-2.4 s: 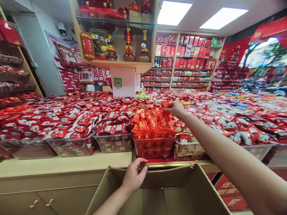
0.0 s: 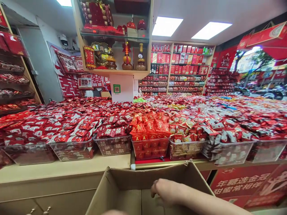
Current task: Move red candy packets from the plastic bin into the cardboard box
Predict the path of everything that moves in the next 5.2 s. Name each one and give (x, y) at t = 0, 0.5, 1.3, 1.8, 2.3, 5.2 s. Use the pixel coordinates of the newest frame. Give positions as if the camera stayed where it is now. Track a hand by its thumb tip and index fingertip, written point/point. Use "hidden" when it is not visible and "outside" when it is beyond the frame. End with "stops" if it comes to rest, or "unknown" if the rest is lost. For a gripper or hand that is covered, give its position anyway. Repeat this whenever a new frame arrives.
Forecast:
bunch of red candy packets: hidden (149, 169) (147, 172) (150, 173) (151, 177) hidden
left hand: outside (151, 167)/(153, 159) (150, 164)/(149, 163) (155, 168)/(153, 167) (161, 174)/(158, 175) unknown
right hand: (155, 202)/(152, 198) (151, 151)/(156, 161) (150, 160)/(152, 163) (153, 163)/(152, 163) (154, 169)/(151, 167) (141, 117)/(140, 118)

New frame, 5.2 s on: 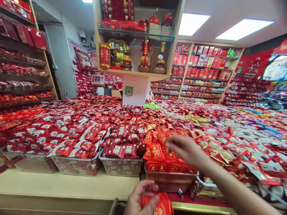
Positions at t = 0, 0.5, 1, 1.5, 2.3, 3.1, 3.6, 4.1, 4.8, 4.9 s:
bunch of red candy packets: hidden (171, 181) (174, 183) (178, 186) (175, 198) (173, 196) (181, 209) (177, 207) (171, 202) (169, 200)
right hand: (165, 142)/(162, 141) (176, 185)/(174, 170) (184, 184)/(179, 172) (182, 193)/(179, 177) (188, 176)/(185, 182) (184, 184)/(181, 182) (179, 144)/(175, 143) (161, 133)/(162, 132) (172, 136)/(171, 134) (177, 153)/(176, 152)

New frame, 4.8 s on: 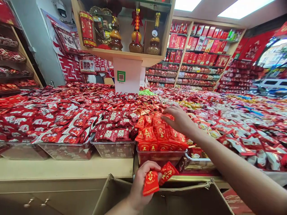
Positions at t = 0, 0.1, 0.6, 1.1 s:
left hand: (161, 174)/(162, 173) (160, 172)/(159, 170) (164, 171)/(159, 165) (166, 176)/(160, 171)
right hand: (161, 120)/(162, 118) (166, 135)/(165, 134) (171, 157)/(173, 168) (169, 169)/(166, 166)

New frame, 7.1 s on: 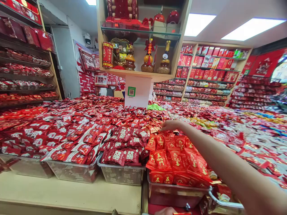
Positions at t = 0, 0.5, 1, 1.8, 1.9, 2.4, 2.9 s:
red candy packet with gold lettering: hidden hidden hidden (188, 170) (180, 139) (155, 127) (153, 131)
right hand: (159, 132)/(164, 133) (157, 130)/(164, 133) (159, 129)/(162, 131) (191, 160)/(189, 161) (183, 133)/(181, 134) (154, 121)/(153, 122) (150, 130)/(152, 131)

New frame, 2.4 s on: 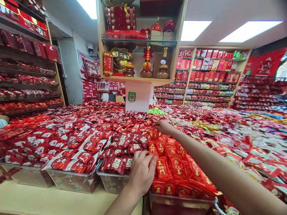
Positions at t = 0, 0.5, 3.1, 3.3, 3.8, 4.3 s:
left hand: (155, 158)/(156, 159) (153, 158)/(156, 158) outside outside outside outside
right hand: (154, 127)/(154, 127) (150, 136)/(152, 137) outside outside outside/(198, 208) outside

